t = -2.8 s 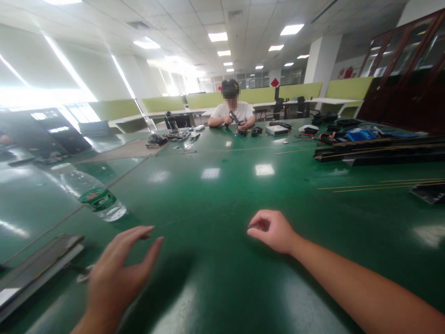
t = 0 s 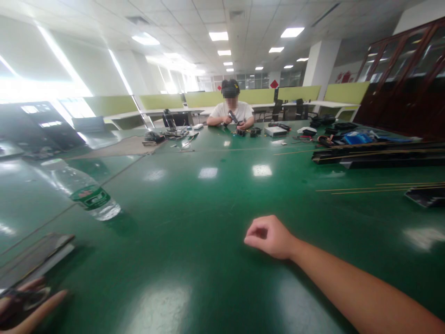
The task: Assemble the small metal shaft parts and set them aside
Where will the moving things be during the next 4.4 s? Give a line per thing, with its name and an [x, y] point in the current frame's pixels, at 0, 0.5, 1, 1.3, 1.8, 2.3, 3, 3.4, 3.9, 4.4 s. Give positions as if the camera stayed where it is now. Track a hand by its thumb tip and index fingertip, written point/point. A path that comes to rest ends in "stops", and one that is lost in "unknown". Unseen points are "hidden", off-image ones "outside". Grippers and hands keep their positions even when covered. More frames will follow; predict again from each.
right hand: [244, 242]/[247, 243] [244, 241]/[247, 242] [249, 238]/[247, 223] [247, 237]/[243, 224] [247, 229]/[246, 227] stops

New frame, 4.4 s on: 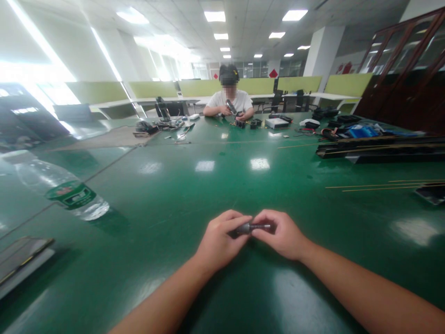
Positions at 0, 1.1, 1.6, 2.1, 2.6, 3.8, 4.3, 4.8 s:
small metal shaft with gear: [246, 227] [246, 227] [245, 225] [243, 223] [240, 221] [195, 199] [146, 229] [36, 297]
left hand: [248, 233]/[255, 222] [244, 230]/[252, 219] [243, 228]/[250, 218] [241, 227]/[248, 216] [239, 224]/[245, 214] [206, 204]/[192, 190] unknown
right hand: [254, 232]/[252, 227] [254, 231]/[254, 228] [255, 230]/[256, 227] [257, 228]/[257, 225] [257, 225]/[258, 223] [272, 206]/[278, 224] [268, 208]/[274, 225] [262, 207]/[261, 222]

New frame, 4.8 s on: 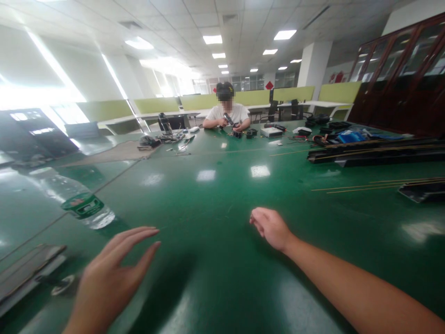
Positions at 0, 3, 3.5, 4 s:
small metal shaft with gear: [63, 285] [126, 243] [239, 230] [239, 237]
left hand: [157, 247]/[155, 233] [151, 239]/[146, 232] [245, 237]/[248, 228] [241, 242]/[244, 226]
right hand: [252, 210]/[252, 225] [255, 211]/[261, 234] [252, 219]/[260, 244] [249, 227]/[258, 254]

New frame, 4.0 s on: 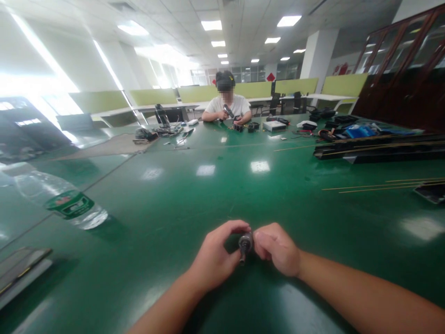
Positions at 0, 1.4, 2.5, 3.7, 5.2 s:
small metal shaft with gear: [245, 244] [241, 237] [241, 229] [238, 232] [237, 234]
left hand: [246, 247]/[249, 230] [248, 243]/[246, 234] [248, 240]/[248, 225] [239, 237]/[244, 229] [236, 235]/[236, 236]
right hand: [257, 233]/[266, 262] [258, 230]/[265, 263] [259, 224]/[258, 255] [249, 238]/[247, 233] [248, 236]/[249, 234]

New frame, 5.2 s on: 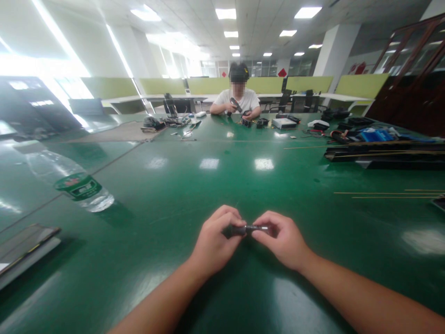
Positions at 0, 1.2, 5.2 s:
right hand: [254, 233]/[254, 231] [257, 228]/[257, 225] [250, 242]/[252, 244]

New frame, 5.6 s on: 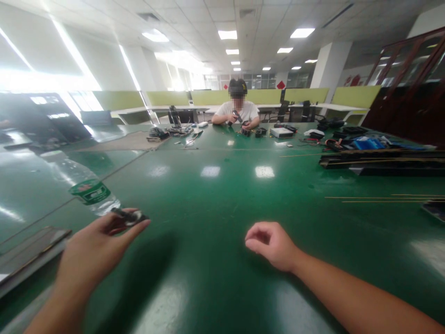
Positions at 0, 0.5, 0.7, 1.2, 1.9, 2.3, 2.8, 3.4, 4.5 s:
small metal shaft with gear: [132, 217] [239, 223] [240, 227] [239, 226] [241, 219] [240, 218] [235, 222] [237, 219] [243, 230]
left hand: [148, 219]/[138, 218] [244, 229]/[241, 221] [243, 229]/[238, 224] [242, 230]/[241, 223] [245, 229]/[246, 215] [245, 227]/[246, 215] [243, 227]/[242, 215] [242, 227]/[243, 209] [245, 235]/[247, 226]
right hand: [246, 244]/[246, 243] [247, 244]/[241, 218] [247, 249]/[239, 220] [247, 248]/[240, 220] [250, 238]/[245, 223] [249, 232]/[256, 238] [249, 236]/[253, 236] [254, 230]/[255, 218] [249, 236]/[249, 232]

